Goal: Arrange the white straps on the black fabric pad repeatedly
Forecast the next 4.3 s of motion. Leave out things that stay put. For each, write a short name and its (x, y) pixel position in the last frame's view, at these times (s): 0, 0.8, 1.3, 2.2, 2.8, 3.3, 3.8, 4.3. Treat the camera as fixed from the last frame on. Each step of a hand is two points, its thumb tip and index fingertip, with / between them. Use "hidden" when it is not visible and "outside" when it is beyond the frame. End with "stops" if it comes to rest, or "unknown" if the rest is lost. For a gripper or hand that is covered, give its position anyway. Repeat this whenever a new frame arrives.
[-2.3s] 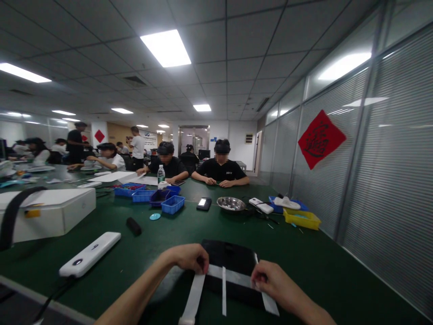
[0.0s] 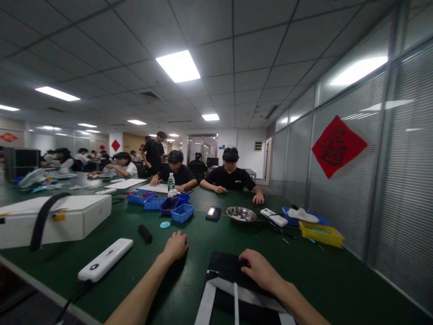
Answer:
black rectangular pad: (237, 287) (287, 271) (393, 314) outside outside outside outside (400, 323)
white three-pronged flat strap: (236, 289) (271, 259) (369, 293) (375, 305) (376, 306) (364, 290) (304, 279) (298, 279)
right hand: (244, 268)/(240, 262) (287, 251)/(286, 251) (406, 298)/(410, 307) outside outside (406, 313)/(399, 310) (334, 309)/(322, 304) (404, 303)/(411, 308)

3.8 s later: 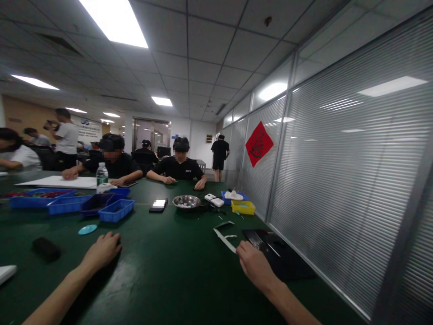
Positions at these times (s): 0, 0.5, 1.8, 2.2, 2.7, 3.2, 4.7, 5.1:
black rectangular pad: (278, 255) (272, 250) (177, 258) stops
white three-pronged flat strap: (227, 242) (223, 243) (223, 243) (223, 243) (223, 243) (226, 241) (176, 258) (177, 261)
left hand: (119, 244)/(118, 243) (119, 245)/(119, 243) (120, 244)/(119, 241) (120, 244)/(119, 242) (119, 244)/(119, 242) (120, 244)/(118, 243) (158, 259)/(160, 258) (159, 262)/(162, 260)
right hand: (241, 255)/(235, 255) (275, 238)/(278, 239) (181, 242)/(180, 241) (180, 243)/(178, 239) (224, 255)/(228, 250) (236, 257)/(234, 260) (208, 253)/(204, 252) (208, 257)/(205, 255)

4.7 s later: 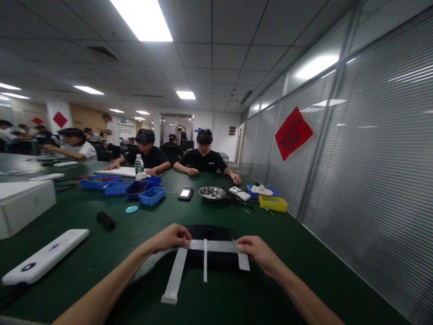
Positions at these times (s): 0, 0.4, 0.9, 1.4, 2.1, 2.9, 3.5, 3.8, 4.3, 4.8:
left hand: (190, 243)/(191, 242) (191, 246)/(193, 245) (190, 246)/(193, 244) (190, 247)/(192, 244) (190, 248)/(192, 246) (197, 249)/(205, 254) (199, 249)/(209, 250) (199, 248)/(209, 250) stops
right hand: (239, 246)/(234, 245) (238, 249)/(235, 247) (238, 251)/(234, 249) (237, 251)/(234, 249) (236, 252)/(234, 251) (211, 250)/(209, 258) (208, 255)/(206, 255) (209, 256)/(205, 254) (205, 271)/(203, 258) (208, 287)/(204, 264)

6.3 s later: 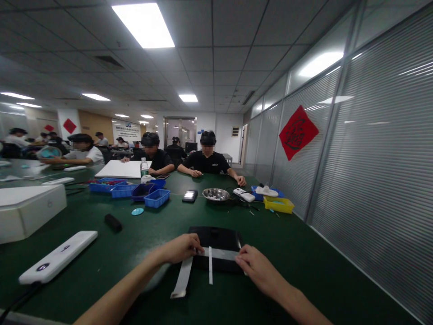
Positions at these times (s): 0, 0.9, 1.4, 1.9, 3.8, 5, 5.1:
black rectangular pad: (214, 249) (214, 249) (214, 249) (214, 249) hidden (337, 268) (337, 268)
white three-pronged flat strap: (210, 253) (211, 253) (210, 252) (210, 252) hidden (315, 255) (315, 254)
left hand: (196, 254)/(204, 256) (186, 256)/(189, 252) (162, 229)/(164, 226) stops
right hand: (236, 255)/(237, 269) (242, 251)/(241, 262) (248, 246)/(245, 252) (244, 245)/(241, 247) unknown

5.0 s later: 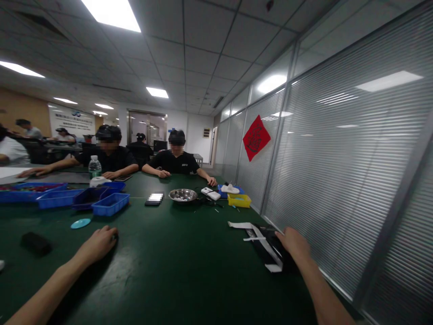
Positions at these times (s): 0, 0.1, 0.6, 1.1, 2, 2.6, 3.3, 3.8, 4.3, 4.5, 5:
white three-pronged flat strap: (262, 239) (263, 239) (263, 239) (263, 239) (263, 239) (263, 239) (263, 239) (259, 234) stops
right hand: (277, 232)/(282, 238) (278, 232)/(282, 238) (275, 254)/(280, 258) (289, 254)/(295, 251) (291, 251)/(299, 249) (284, 258)/(290, 274) (280, 257)/(285, 270) (277, 244)/(277, 250) (272, 237)/(273, 242) stops

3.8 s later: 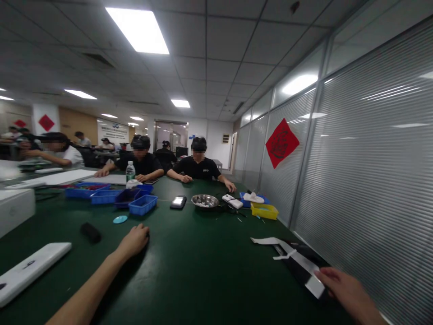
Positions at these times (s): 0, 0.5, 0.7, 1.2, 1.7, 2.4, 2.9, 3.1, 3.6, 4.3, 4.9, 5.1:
black rectangular pad: (310, 269) (310, 269) (310, 269) (310, 269) (310, 269) (310, 269) (310, 269) (309, 270) (305, 251) (203, 256) (198, 254) (198, 254)
white three-pronged flat strap: (292, 253) (289, 250) (290, 250) (292, 250) (290, 251) (259, 247) (253, 253) stops
right hand: (315, 267)/(315, 275) (308, 258)/(309, 264) (307, 257)/(307, 262) (306, 259)/(305, 263) (304, 257)/(302, 259) (278, 263)/(272, 264) (288, 256)/(288, 258) (312, 254)/(314, 256) (316, 240)/(318, 242) (203, 237)/(202, 235) (217, 245)/(220, 241) (244, 264)/(249, 257)

